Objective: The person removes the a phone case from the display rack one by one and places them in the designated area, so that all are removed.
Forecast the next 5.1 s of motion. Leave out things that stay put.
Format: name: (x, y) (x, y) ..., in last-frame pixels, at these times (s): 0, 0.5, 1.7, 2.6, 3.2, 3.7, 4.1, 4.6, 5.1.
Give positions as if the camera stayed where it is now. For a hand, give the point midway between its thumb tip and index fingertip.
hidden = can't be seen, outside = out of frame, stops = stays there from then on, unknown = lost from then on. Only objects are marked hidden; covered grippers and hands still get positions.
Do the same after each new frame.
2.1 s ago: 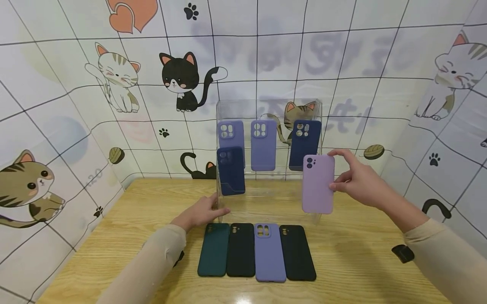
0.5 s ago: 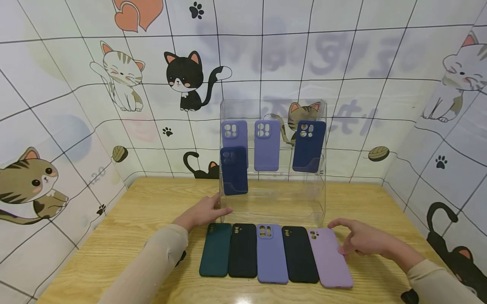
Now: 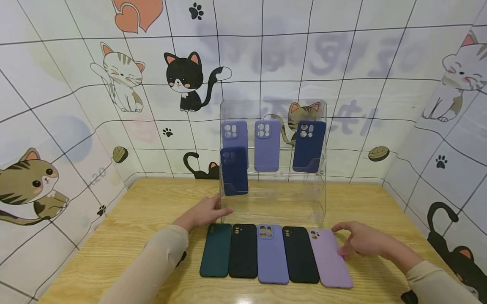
right hand: (338, 243) (336, 243) (326, 195) (251, 150) (244, 161) stops

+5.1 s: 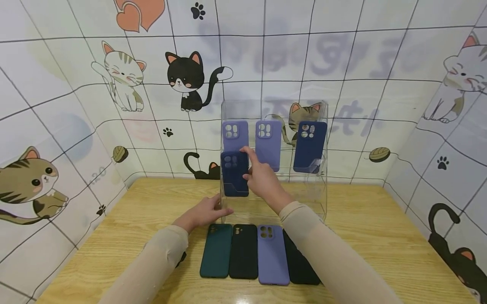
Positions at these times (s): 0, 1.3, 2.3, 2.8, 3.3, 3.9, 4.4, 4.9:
navy blue phone case: (235, 174) (324, 169) (364, 250) (360, 255) stops
right hand: (246, 162) (342, 154) (368, 230) (364, 236) (363, 235) (369, 206) (341, 143) (324, 130)

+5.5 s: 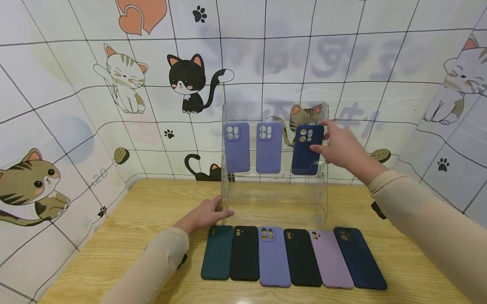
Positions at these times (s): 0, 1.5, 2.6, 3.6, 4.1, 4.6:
navy blue phone case: (307, 149) (305, 151) (365, 152) (399, 251) (390, 256) (390, 258)
right hand: (318, 135) (321, 139) (382, 136) (398, 231) (391, 236) (391, 238)

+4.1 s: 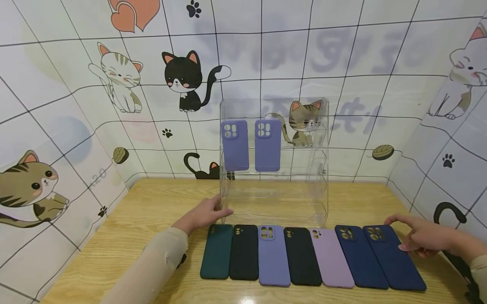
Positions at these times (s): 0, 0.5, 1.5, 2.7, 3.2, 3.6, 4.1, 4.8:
navy blue phone case: (393, 257) (393, 259) (390, 267) stops
left hand: (233, 203) (233, 204) (233, 203) (231, 199) (220, 144) (228, 126) (234, 132) (232, 133)
right hand: (395, 235) (394, 237) (328, 201) (316, 204) (317, 205) unknown

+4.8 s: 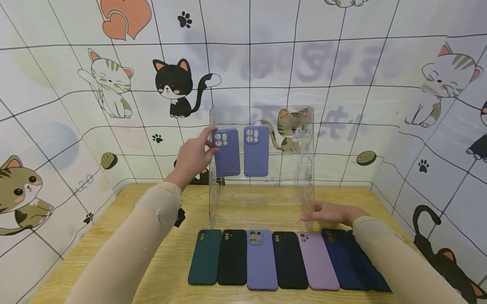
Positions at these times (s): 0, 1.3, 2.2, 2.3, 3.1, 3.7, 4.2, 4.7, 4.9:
lavender phone case: (227, 153) (184, 140) (170, 220) (170, 228) (173, 248) (173, 253) (174, 260) (175, 262) (179, 266)
left hand: (221, 138) (171, 126) (169, 201) (171, 208) (175, 227) (176, 232) (178, 238) (181, 237) (182, 229)

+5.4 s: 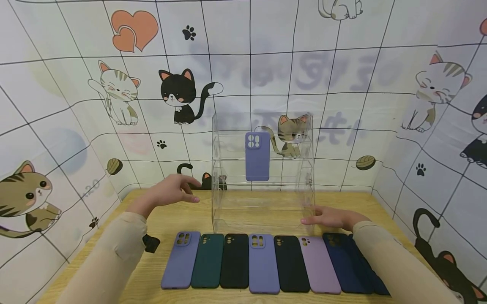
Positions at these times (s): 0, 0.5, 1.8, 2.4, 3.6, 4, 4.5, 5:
left hand: (204, 195) (229, 176) (251, 144) (252, 143) (250, 145) (251, 140) (250, 140) (242, 146)

